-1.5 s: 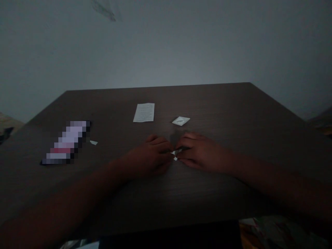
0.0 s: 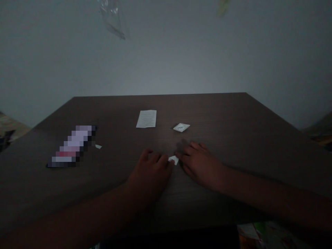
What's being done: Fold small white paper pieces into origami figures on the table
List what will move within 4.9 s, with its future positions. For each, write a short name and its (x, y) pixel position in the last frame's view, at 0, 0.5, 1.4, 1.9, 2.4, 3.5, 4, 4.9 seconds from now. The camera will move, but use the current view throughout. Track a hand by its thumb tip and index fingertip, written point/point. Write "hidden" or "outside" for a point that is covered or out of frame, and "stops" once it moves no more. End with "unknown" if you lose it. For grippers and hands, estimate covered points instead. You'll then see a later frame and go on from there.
small white folded paper piece: (174, 160) (175, 160) (176, 160) (176, 160) (176, 160) (176, 159) (176, 150) (176, 153)
left hand: (167, 169)/(170, 165) (165, 169)/(171, 164) (168, 169)/(172, 166) (169, 171)/(172, 167) (170, 170)/(168, 170) (169, 158)/(176, 156) (173, 157)/(177, 157) (172, 160)/(176, 155)
right hand: (180, 163)/(174, 156) (184, 160)/(177, 157) (185, 162)/(182, 162) (186, 161)/(186, 163) (184, 164)/(181, 163) (180, 162)/(183, 163) (178, 158)/(182, 159) (176, 160)/(179, 158)

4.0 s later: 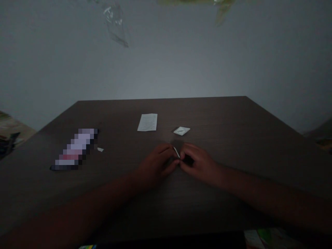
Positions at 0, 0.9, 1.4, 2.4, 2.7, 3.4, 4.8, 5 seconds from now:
small white folded paper piece: (177, 153) (176, 157) (177, 161) (177, 163) (177, 165) (177, 165) (174, 164) (176, 162)
left hand: (174, 161)/(178, 160) (173, 163)/(177, 158) (172, 161)/(176, 158) (170, 163)/(178, 166) (168, 166)/(175, 170) (163, 186)/(179, 174) (170, 166)/(173, 160) (171, 165)/(174, 160)
right hand: (179, 161)/(182, 162) (177, 163)/(180, 161) (180, 159)/(179, 160) (182, 163)/(176, 166) (182, 166)/(176, 169) (191, 170)/(176, 168) (181, 165)/(175, 170) (178, 162)/(177, 163)

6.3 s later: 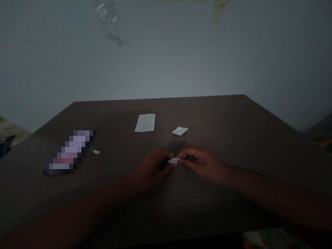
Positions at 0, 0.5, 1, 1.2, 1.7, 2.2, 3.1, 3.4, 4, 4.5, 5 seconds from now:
small white folded paper piece: (174, 160) (178, 165) (176, 169) (177, 173) (178, 177) (174, 159) (173, 151) (174, 151) (175, 155) (175, 152) (175, 150)
left hand: (172, 165)/(172, 164) (174, 163)/(173, 170) (175, 165)/(171, 174) (175, 169)/(171, 177) (178, 172)/(170, 184) (168, 156)/(160, 167) (164, 150)/(162, 155) (166, 153)/(167, 149) (170, 158)/(168, 156) (172, 155)/(165, 153) (171, 153)/(166, 154)
right hand: (177, 161)/(176, 164) (177, 162)/(178, 168) (174, 166)/(176, 169) (175, 172)/(182, 178) (175, 176)/(186, 183) (178, 159)/(180, 166) (181, 149)/(180, 152) (180, 150)/(180, 152) (176, 159)/(177, 153) (176, 154)/(184, 148) (178, 148)/(182, 145)

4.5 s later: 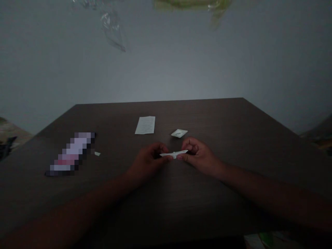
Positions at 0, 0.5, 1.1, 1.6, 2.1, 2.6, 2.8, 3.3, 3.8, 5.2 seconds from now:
small white folded paper piece: (174, 154) (175, 153) (177, 152) (176, 154) (175, 162) (175, 162) (175, 164) stops
left hand: (172, 157)/(165, 156) (170, 155)/(166, 157) (169, 155)/(167, 158) (169, 161)/(171, 161) (174, 169)/(177, 171) (172, 173)/(177, 164) (172, 174)/(177, 164) (172, 175)/(175, 164) (173, 176)/(175, 163) (170, 172)/(173, 165)
right hand: (176, 157)/(184, 150) (178, 150)/(182, 148) (178, 152)/(179, 145) (179, 150)/(182, 144) (175, 158)/(174, 159) (175, 169)/(171, 160) (178, 172)/(171, 162) (177, 167)/(174, 162) (177, 159)/(179, 157) (174, 154)/(178, 154)

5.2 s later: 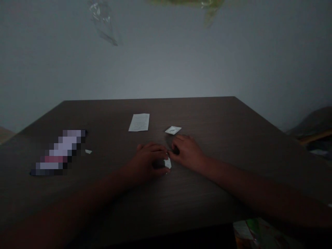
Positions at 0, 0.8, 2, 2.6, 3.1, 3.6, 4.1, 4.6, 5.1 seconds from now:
left hand: (164, 169)/(167, 162) (167, 163)/(168, 162) (169, 163)/(168, 162) (168, 162)/(168, 160) (165, 166)/(169, 160) (164, 165)/(170, 160) (162, 168)/(170, 164) stops
right hand: (169, 152)/(172, 151) (173, 164)/(176, 161) (176, 160)/(179, 158) (175, 161)/(173, 161) (174, 162)/(173, 160) (171, 164)/(172, 160) (176, 156)/(176, 155) (176, 157)/(174, 157) (175, 148)/(174, 150)

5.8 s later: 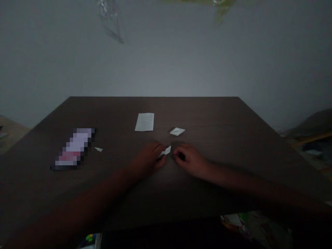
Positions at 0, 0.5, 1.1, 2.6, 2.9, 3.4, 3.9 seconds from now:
small white folded paper piece: (166, 151) (168, 143) (169, 143) (170, 147) (168, 144) (161, 136) (158, 134)
white origami paper boat: (177, 131) (177, 131) (177, 131) (177, 131) (177, 131) (176, 131) (167, 143)
left hand: (163, 156)/(166, 153) (164, 150)/(166, 149) (166, 151)/(166, 149) (165, 154)/(171, 147) (163, 151)/(168, 144) (159, 143)/(160, 137) (153, 142)/(156, 135)
right hand: (174, 157)/(174, 159) (163, 148)/(168, 150) (164, 149)/(169, 149) (168, 152)/(170, 151) (165, 150)/(168, 149) (180, 137)/(175, 130) (171, 146)/(167, 144)

